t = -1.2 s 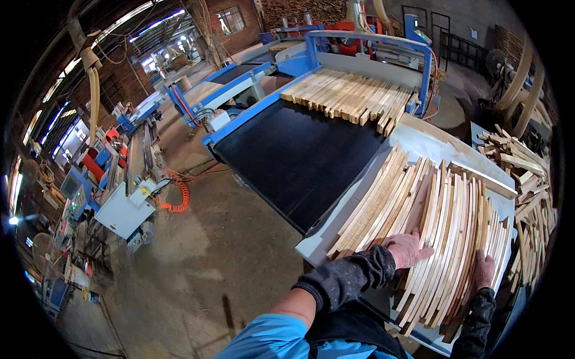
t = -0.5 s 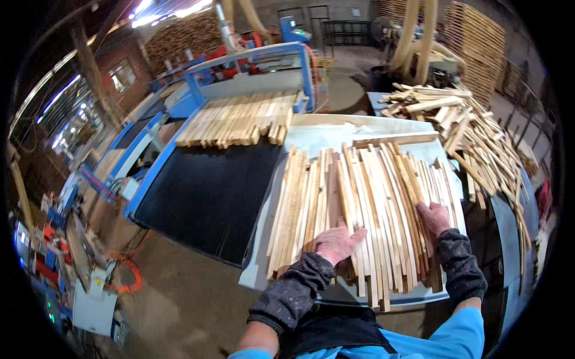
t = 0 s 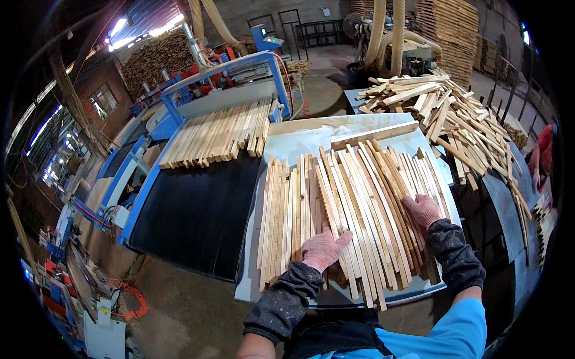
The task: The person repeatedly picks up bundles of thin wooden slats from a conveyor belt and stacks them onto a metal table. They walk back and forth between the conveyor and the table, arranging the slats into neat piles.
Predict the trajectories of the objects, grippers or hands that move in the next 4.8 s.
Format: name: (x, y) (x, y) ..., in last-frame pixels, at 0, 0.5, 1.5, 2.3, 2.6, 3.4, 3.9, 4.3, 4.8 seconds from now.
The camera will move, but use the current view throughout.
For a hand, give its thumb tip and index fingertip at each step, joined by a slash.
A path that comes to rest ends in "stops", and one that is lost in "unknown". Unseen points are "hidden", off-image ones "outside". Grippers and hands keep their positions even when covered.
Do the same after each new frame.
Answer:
bundle of thin wooden slats: (370, 214) (370, 215) (362, 217) (367, 217) (353, 235) stops
left hand: (350, 235)/(327, 233) (351, 233)/(325, 229) (353, 226)/(324, 220) (353, 228)/(326, 224) (339, 244)/(327, 241) outside outside outside outside
right hand: (406, 197)/(417, 207) (407, 200)/(417, 201) (412, 180)/(413, 189) (411, 191)/(418, 197) (408, 177)/(412, 164) (273, 336)/(275, 335) (298, 333)/(300, 329) (302, 318)/(303, 316) (318, 332)/(326, 331)

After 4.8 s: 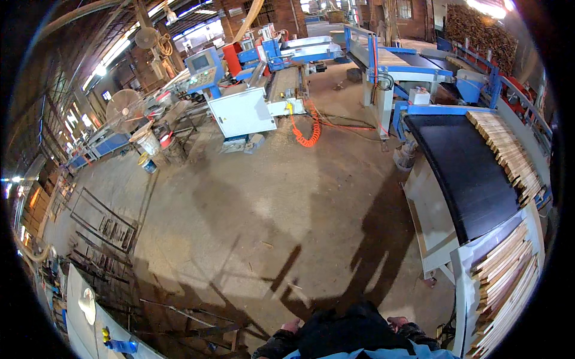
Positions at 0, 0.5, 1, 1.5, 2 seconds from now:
right hand: (387, 321)/(387, 327) (386, 316)/(385, 318) (382, 322)/(384, 321) (376, 319)/(376, 326) (374, 320)/(375, 326)

